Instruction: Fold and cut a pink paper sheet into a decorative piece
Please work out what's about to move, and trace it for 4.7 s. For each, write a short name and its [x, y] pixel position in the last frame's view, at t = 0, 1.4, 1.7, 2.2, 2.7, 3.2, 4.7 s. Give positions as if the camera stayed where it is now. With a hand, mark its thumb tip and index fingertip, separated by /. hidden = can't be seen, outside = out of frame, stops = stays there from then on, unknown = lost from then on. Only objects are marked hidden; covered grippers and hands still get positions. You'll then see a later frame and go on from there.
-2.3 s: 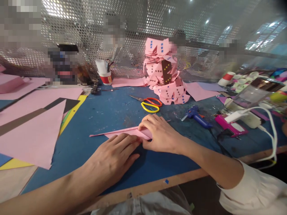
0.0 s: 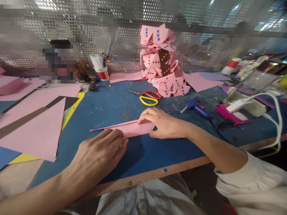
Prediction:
folded pink paper: [131, 128] [133, 128] [132, 128] [132, 127] [134, 123] [135, 121] [136, 120]
left hand: [126, 142]/[125, 141] [117, 122]/[120, 122] [116, 123]/[119, 124] [115, 122]/[117, 124] [113, 120]/[114, 121] [113, 118]/[112, 118] [113, 117]/[113, 118]
right hand: [151, 131]/[139, 125] [145, 119]/[141, 120] [143, 120]/[141, 120] [144, 117]/[144, 119] [147, 114]/[145, 116] [150, 111]/[147, 113] [149, 112]/[147, 113]

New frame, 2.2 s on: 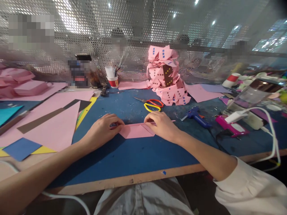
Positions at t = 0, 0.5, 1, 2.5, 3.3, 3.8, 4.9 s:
folded pink paper: [136, 130] [138, 127] [139, 125] stops
left hand: [121, 125]/[123, 127] [120, 123]/[120, 124] [121, 121]/[119, 122] [120, 120]/[120, 121] [120, 120]/[120, 121] [120, 120]/[120, 121] [120, 118]/[118, 120]
right hand: [148, 122]/[147, 124] [150, 120]/[148, 121] [153, 117]/[151, 119] [152, 118]/[150, 119] [151, 118]/[150, 119] [151, 119]/[150, 120] [153, 116]/[153, 118]

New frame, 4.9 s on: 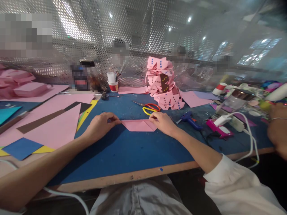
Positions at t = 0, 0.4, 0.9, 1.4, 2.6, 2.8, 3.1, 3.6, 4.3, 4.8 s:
folded pink paper: [139, 125] [139, 126] [139, 125] [139, 125] [139, 124] [139, 123] [138, 123] [137, 126] [129, 113] [127, 111]
left hand: [121, 120]/[118, 122] [120, 120]/[118, 122] [122, 120]/[119, 121] [119, 119]/[117, 120] [120, 117]/[113, 120] [119, 116]/[113, 120] [119, 112]/[119, 109] [131, 121]/[131, 123] [125, 111]/[123, 113] [123, 111]/[123, 111]
right hand: [151, 118]/[151, 121] [151, 118]/[151, 121] [153, 118]/[152, 121] [153, 118]/[152, 121] [152, 116]/[152, 120] [152, 116]/[152, 120] [152, 116]/[151, 119] [150, 114]/[148, 116] [150, 110]/[150, 108] [150, 114]/[151, 108]

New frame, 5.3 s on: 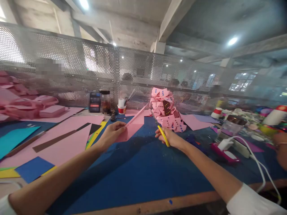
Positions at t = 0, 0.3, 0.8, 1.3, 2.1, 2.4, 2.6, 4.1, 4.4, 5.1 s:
folded pink paper: [132, 127] [129, 123] [133, 130] [137, 132] [130, 123] [131, 124] [130, 123] [136, 129] stops
red and yellow scissors: [161, 133] [156, 137] [157, 137] [153, 144] [157, 144] stops
left hand: [129, 127]/[128, 127] [126, 123]/[125, 124] [131, 130]/[127, 129] [136, 134]/[132, 133] [131, 127]/[127, 123] [132, 128]/[128, 126] [131, 128]/[127, 125] [136, 134]/[132, 132] stops
right hand: [159, 137]/[156, 134] [156, 144]/[154, 140] [152, 143]/[152, 141] [149, 149]/[148, 146] [154, 146]/[158, 147] [154, 147]/[158, 148] [154, 146]/[158, 148] [153, 148]/[158, 149] stops

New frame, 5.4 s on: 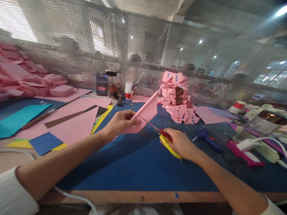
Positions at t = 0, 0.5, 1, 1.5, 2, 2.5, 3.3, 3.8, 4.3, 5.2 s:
left hand: [143, 122]/[138, 120] [143, 121]/[139, 120] [142, 122]/[139, 120] [142, 121]/[139, 120] [142, 121]/[139, 120] [142, 120]/[137, 122] [142, 119]/[137, 122] [142, 120]/[136, 122] [142, 119]/[137, 122] [139, 116]/[133, 120]

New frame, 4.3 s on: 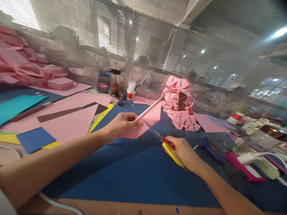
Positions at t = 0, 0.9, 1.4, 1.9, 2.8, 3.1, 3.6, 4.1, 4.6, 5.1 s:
folded pink paper: [143, 121] [141, 118] [140, 120] [143, 136] [146, 148] [147, 146] stops
red and yellow scissors: [166, 143] [166, 144] [167, 133] stops
left hand: [145, 123]/[139, 125] [142, 119]/[135, 122] [143, 121]/[138, 122] [148, 138]/[145, 136] [144, 145]/[148, 141] [144, 155]/[147, 152] [142, 153]/[147, 150] [142, 156]/[151, 149] [141, 157]/[151, 150] [140, 158]/[149, 150]
right hand: [163, 145]/[168, 150] [163, 145]/[169, 149] [167, 134]/[170, 135] [162, 143]/[159, 137] [152, 151]/[153, 152] [152, 149]/[153, 153] [152, 149]/[152, 152] [152, 149]/[152, 152] [155, 146]/[156, 150] [155, 147]/[157, 150]

